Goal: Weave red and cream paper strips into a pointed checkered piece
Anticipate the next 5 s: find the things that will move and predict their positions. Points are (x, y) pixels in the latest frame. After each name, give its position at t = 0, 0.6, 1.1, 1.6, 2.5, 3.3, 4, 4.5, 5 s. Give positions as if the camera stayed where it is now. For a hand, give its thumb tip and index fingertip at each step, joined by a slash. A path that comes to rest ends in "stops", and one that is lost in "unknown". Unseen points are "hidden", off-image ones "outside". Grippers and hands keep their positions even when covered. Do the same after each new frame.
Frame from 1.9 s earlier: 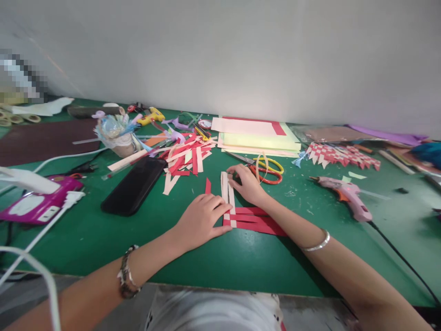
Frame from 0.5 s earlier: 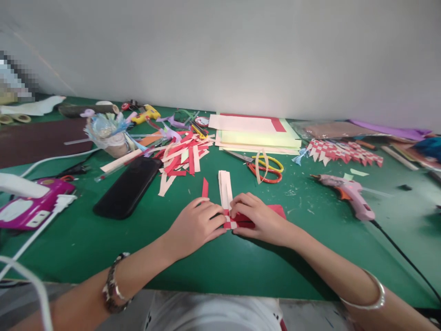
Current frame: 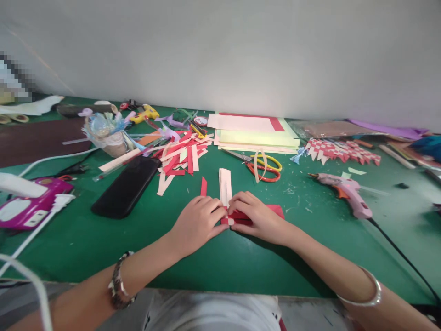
left hand: (230, 223)/(225, 217) (228, 225)/(225, 219) (229, 222)/(226, 217) (228, 224)/(225, 218) (219, 227)/(224, 213) (221, 224)/(223, 214) (215, 231)/(220, 217) (223, 218)/(223, 204) (225, 221)/(229, 205)
right hand: (232, 225)/(229, 218) (230, 225)/(229, 216) (230, 224)/(229, 218) (230, 222)/(229, 220) (237, 227)/(229, 225) (229, 221)/(228, 221) (228, 221)/(228, 219) (227, 220)/(223, 209) (229, 217)/(228, 207)

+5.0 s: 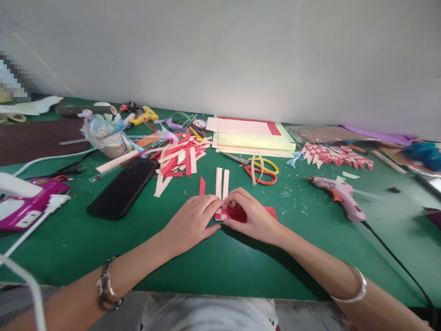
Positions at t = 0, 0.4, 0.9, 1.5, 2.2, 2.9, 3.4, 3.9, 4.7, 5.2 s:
red and cream woven paper piece: (229, 211) (233, 213) (237, 213) (240, 211) (240, 202) (240, 202) (239, 202) (239, 203) (236, 195) (234, 195)
folded cream paper strip: (257, 167) (254, 168) (250, 166) (267, 170) (291, 196) (292, 212) (278, 213) (262, 221) (245, 208) (240, 202)
left hand: (222, 223)/(226, 207) (226, 225)/(228, 209) (236, 227)/(243, 207) (232, 210)/(237, 206) (232, 204)/(234, 205) (236, 206)/(235, 204) (236, 206)/(235, 204) (235, 205)/(236, 204) (231, 195)/(230, 199) (232, 198)/(228, 202)
right hand: (226, 219)/(224, 209) (259, 170)/(256, 170) (263, 175)/(262, 177) (278, 178)/(278, 181) (291, 214)/(292, 219) (293, 232)/(286, 230) (286, 236)/(278, 238) (271, 243)/(261, 248) (249, 237)/(241, 230) (237, 228)/(237, 222)

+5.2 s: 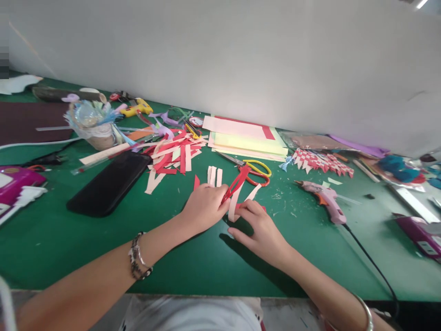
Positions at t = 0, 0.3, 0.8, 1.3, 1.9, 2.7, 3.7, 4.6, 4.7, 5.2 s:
red and cream woven paper piece: (229, 195) (229, 195) (229, 198) (232, 203) (232, 203) (233, 201) stops
folded cream paper strip: (235, 202) (235, 203) (240, 207) (241, 216) (237, 215) (240, 211) (250, 203) (285, 182) (287, 183) (294, 185)
left hand: (227, 198)/(223, 202) (230, 199)/(225, 203) (228, 201)/(227, 204) (231, 208)/(233, 207) (237, 211)/(243, 201) (236, 206)/(239, 201) (235, 204)/(238, 204) (232, 189)/(234, 188) (231, 188)/(233, 186) (234, 197)/(237, 192)
right hand: (231, 228)/(231, 222) (232, 217)/(235, 225) (246, 226)/(238, 229) (242, 228)/(238, 232) (248, 227)/(240, 230) (252, 223)/(246, 224) (259, 213)/(260, 215) (293, 191)/(288, 192) (294, 191)/(290, 191) (302, 193)/(302, 190)

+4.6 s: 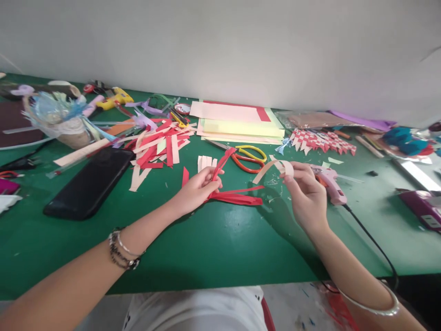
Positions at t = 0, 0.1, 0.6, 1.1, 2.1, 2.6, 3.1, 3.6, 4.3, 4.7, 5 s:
folded cream paper strip: (277, 167) (279, 168) (287, 169) (282, 198) (279, 200) (270, 196) (261, 195) (258, 190) (255, 200) stops
left hand: (220, 180)/(223, 178) (219, 179)/(222, 177) (223, 188)/(227, 182) (226, 196)/(229, 187) (218, 181)/(224, 179) (219, 182)/(225, 180) (218, 183)/(225, 179) (219, 185)/(227, 183) (223, 192)/(229, 186) (225, 194)/(229, 185) (225, 196)/(231, 186)
right hand: (285, 177)/(280, 178) (287, 176)/(283, 177) (295, 177)/(296, 174) (284, 220)/(283, 220) (284, 214)/(281, 222) (273, 210)/(265, 201) (264, 205)/(255, 201) (259, 205)/(255, 210) (260, 223)/(257, 226) (258, 221)/(254, 225) (256, 219)/(250, 223)

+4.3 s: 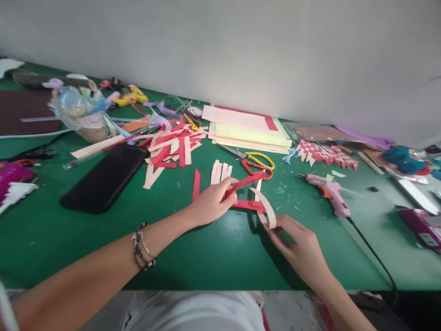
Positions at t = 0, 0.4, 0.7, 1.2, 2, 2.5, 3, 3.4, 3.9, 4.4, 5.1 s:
folded cream paper strip: (266, 206) (265, 205) (263, 205) (258, 205) (273, 191) (273, 189) (273, 187) (273, 185) (271, 183) (271, 184) (273, 189)
left hand: (236, 195)/(241, 190) (238, 198)/(241, 189) (238, 199)/(243, 191) (238, 199)/(243, 191) (233, 193)/(243, 193) (234, 194)/(243, 193) (234, 193)/(243, 193) (234, 193)/(243, 193) (235, 193)/(242, 196) (234, 199)/(243, 205) (237, 195)/(245, 200)
right hand: (271, 228)/(267, 231) (268, 227)/(264, 230) (266, 224)/(261, 228) (263, 223)/(257, 227) (278, 213)/(276, 213) (279, 207)/(281, 210) (277, 205)/(281, 209) (277, 200)/(281, 204) (275, 195)/(279, 200) (274, 202)/(275, 205) (278, 211)/(276, 213)

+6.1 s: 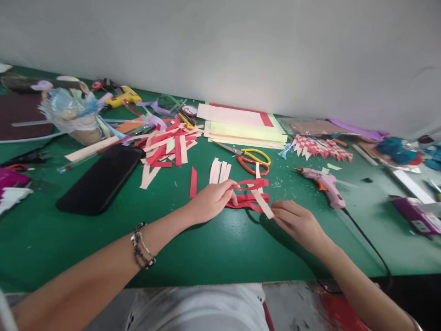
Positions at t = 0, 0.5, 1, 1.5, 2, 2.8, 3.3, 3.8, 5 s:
red and cream woven paper piece: (236, 195) (236, 195) (236, 196) (236, 197) (236, 197) (236, 197) (236, 197) (237, 198) (240, 203)
folded cream paper strip: (261, 200) (269, 188) (268, 181) (257, 199) (251, 196) (248, 200) (245, 206) (244, 214) (251, 222)
left hand: (234, 190)/(239, 198) (234, 191)/(240, 197) (233, 191)/(240, 196) (234, 191)/(241, 194) (235, 190)/(241, 195) (236, 191)/(241, 194) (236, 196)/(241, 194) (238, 200)/(243, 197) (239, 214)/(247, 208)
right hand: (275, 216)/(267, 219) (278, 205)/(276, 207) (272, 202)/(272, 204) (264, 215)/(266, 225) (243, 224)/(243, 215) (249, 221)/(246, 226) (244, 232)/(237, 225) (242, 241)/(240, 236) (259, 240)/(250, 237)

